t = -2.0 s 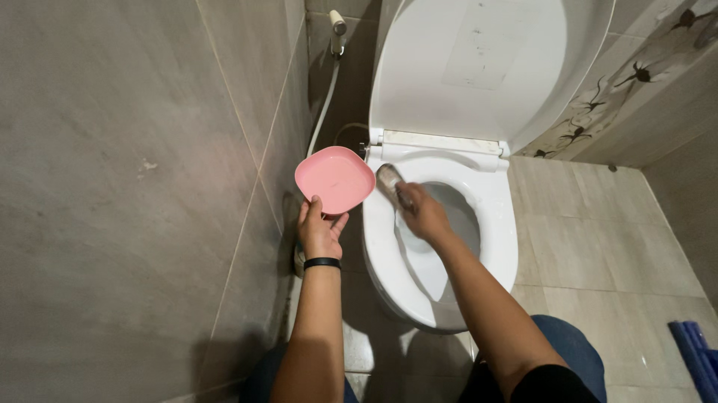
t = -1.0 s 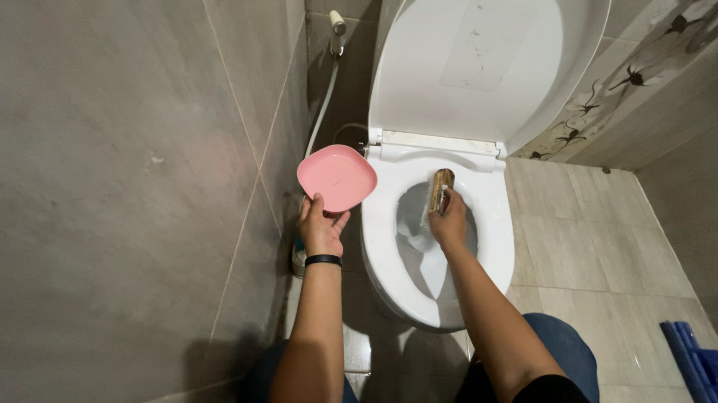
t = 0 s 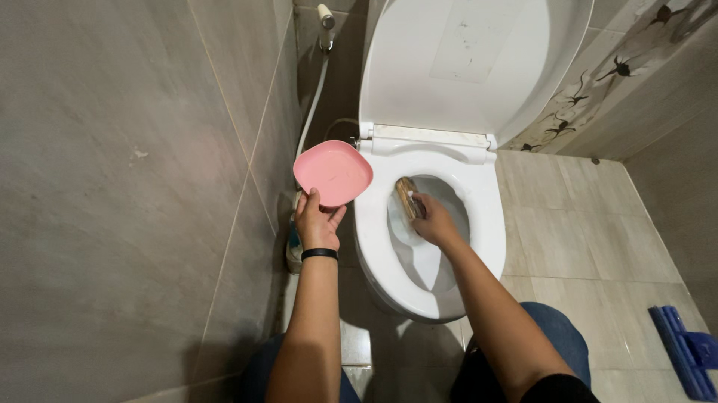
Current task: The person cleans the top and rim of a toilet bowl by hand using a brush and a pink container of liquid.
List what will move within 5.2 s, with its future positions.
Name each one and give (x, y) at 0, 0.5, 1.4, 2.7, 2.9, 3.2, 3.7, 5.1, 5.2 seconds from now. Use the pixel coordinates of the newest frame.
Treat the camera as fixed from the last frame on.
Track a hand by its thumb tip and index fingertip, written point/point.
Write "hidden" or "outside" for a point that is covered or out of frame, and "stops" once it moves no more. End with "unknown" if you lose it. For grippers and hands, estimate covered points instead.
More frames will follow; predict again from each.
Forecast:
pink plastic container: (333, 174) (332, 172) (323, 170) (318, 180) (318, 180) (322, 179) (329, 181) stops
wooden hand scrub brush: (409, 199) (407, 190) (372, 186) (370, 213) (383, 224) (380, 211) (383, 220) (379, 244) (386, 254)
left hand: (312, 189)/(311, 182) (312, 190)/(309, 183) (303, 188)/(302, 182) (295, 196)/(298, 189) (296, 196)/(298, 190) (299, 196)/(302, 188) (306, 196)/(307, 188) stops
right hand: (414, 223)/(414, 196) (415, 212)/(414, 185) (380, 201)/(369, 181) (389, 238)/(374, 209) (404, 248)/(389, 221) (394, 239)/(384, 208) (398, 245)/(388, 214) (398, 273)/(386, 237) (409, 283)/(392, 250)

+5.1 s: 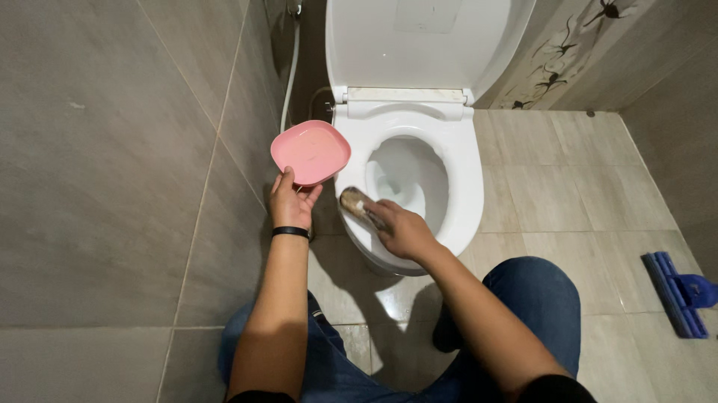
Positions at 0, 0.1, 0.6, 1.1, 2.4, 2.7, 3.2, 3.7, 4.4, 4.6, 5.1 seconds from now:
pink plastic container: (311, 153) (310, 153) (315, 154) (316, 154) (317, 156) (320, 154) (321, 151) (326, 156) (329, 170) (330, 171) (330, 176)
wooden hand scrub brush: (361, 208) (368, 217) (360, 219) (359, 220) (381, 213) (389, 215) (378, 186) (390, 224) (380, 246) (403, 259) (380, 250)
left hand: (287, 168)/(292, 164) (287, 168)/(293, 164) (291, 170)/(298, 168) (292, 170)/(298, 164) (293, 171)/(298, 164) (296, 170)/(303, 164) (296, 167)/(300, 159) (301, 170)/(306, 162) (303, 184)/(309, 177) (304, 186)/(309, 179) (305, 188)/(310, 183)
right hand: (381, 235)/(368, 201) (392, 244)/(374, 213) (385, 246)/(366, 216) (382, 244)/(363, 220) (391, 238)/(386, 208) (396, 227)/(391, 209) (380, 203)/(383, 179) (400, 251)/(394, 219) (404, 276)/(386, 248) (432, 284)/(408, 261) (402, 279)/(382, 255)

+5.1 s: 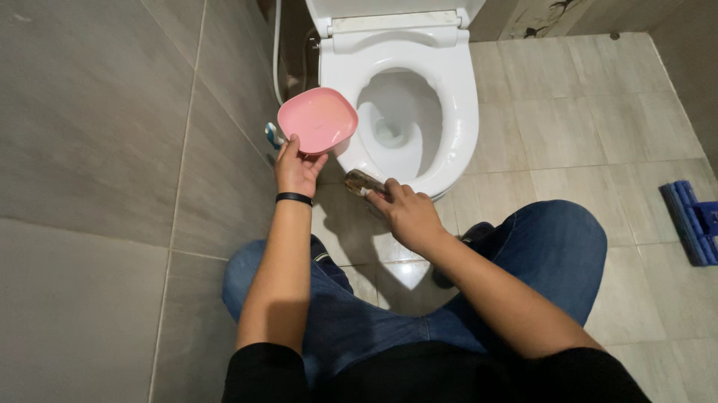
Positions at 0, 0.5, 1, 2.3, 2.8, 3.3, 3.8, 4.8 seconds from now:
pink plastic container: (317, 121) (325, 126) (334, 128) (329, 132) (328, 132) (326, 134) (325, 133) (334, 131)
wooden hand scrub brush: (368, 187) (384, 202) (426, 194) (426, 187) (420, 200) (392, 207) (371, 205) (411, 187)
left hand: (293, 135)/(300, 131) (299, 139)/(306, 135) (305, 142)/(312, 137) (301, 145)/(308, 142) (300, 144)/(307, 142) (299, 146)/(306, 142) (298, 146)/(304, 143) (305, 144)/(312, 139)
right hand: (391, 213)/(370, 191) (407, 228)/(387, 207) (440, 223)/(430, 192) (439, 212)/(425, 184) (449, 225)/(423, 198) (419, 230)/(395, 210) (397, 229)/(375, 210) (419, 218)/(411, 182)

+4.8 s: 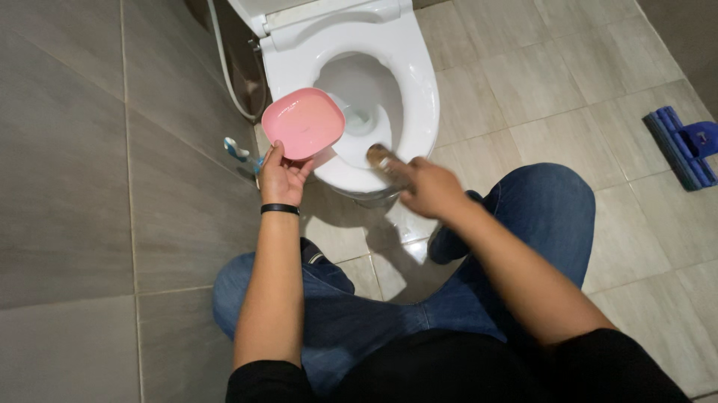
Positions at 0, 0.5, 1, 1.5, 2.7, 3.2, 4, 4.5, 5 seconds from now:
pink plastic container: (303, 123) (306, 123) (309, 121) (311, 121) (322, 116) (338, 106) (361, 95) stops
wooden hand scrub brush: (389, 167) (412, 145) (399, 153) (378, 160) (400, 141) (421, 143) (400, 197) (437, 154) (439, 146)
left hand: (276, 142)/(283, 135) (279, 141)/(287, 135) (282, 140)/(290, 134) (284, 140)/(293, 133) (295, 135)/(303, 128) (310, 124)/(319, 118) (332, 111)/(341, 106) stops
right hand: (404, 197)/(389, 162) (423, 176)/(414, 141) (387, 158)/(397, 149) (383, 158)/(383, 156) (409, 162)/(398, 139) (436, 168)/(425, 135) (414, 229)/(411, 192) (434, 183)/(449, 148) (453, 172)/(443, 138)

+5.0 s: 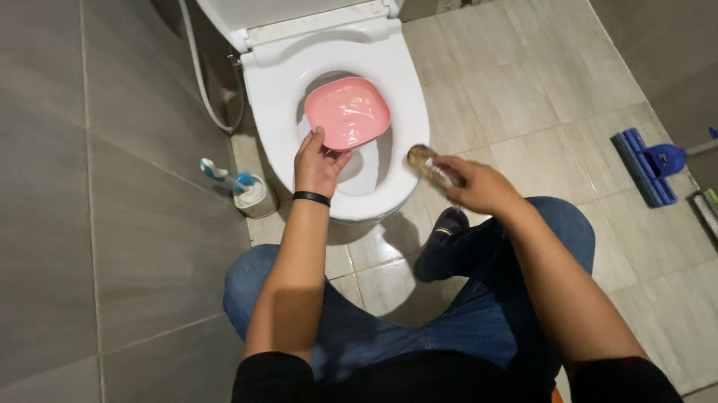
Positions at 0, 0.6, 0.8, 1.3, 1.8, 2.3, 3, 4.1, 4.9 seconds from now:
pink plastic container: (348, 113) (342, 108) (340, 105) (340, 102) (341, 102) (340, 101) (338, 103) (345, 105) (346, 104)
wooden hand scrub brush: (432, 167) (413, 141) (397, 142) (406, 120) (406, 105) (397, 102) (397, 109) (423, 136) (432, 120)
right hand: (446, 194)/(435, 159) (424, 163)/(416, 138) (406, 166)/(395, 139) (415, 145)/(407, 122) (414, 131)/(404, 108) (407, 126)/(391, 104) (412, 135)/(395, 108) (434, 164)/(430, 130) (444, 144)/(435, 114)

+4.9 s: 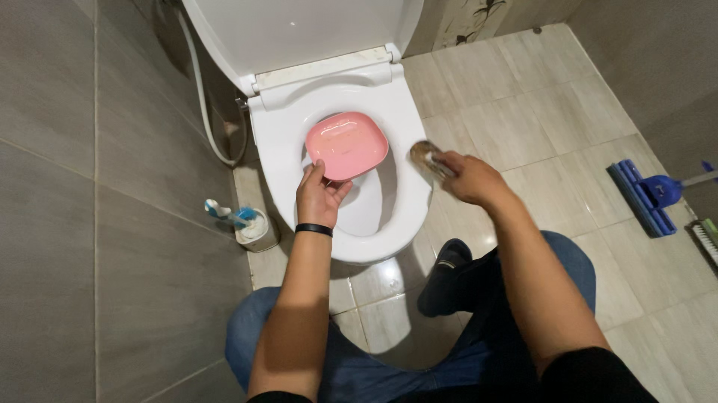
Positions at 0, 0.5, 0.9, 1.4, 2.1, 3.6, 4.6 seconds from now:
pink plastic container: (347, 146) (346, 146) (345, 142) (338, 140) (335, 137) (327, 130) (304, 129)
wooden hand scrub brush: (432, 162) (423, 153) (401, 134) (406, 109) (413, 91) (379, 99) (387, 113)
left hand: (318, 162)/(327, 159) (320, 162)/(328, 156) (319, 159)/(327, 155) (313, 157)/(319, 151) (312, 155)/(319, 150) (304, 150)/(310, 144) (283, 151)/(285, 144)
right hand: (444, 186)/(435, 156) (439, 178)/(427, 149) (413, 161)/(404, 129) (408, 139)/(409, 105) (418, 119)/(421, 84) (390, 129)/(382, 96) (407, 136)/(391, 110)

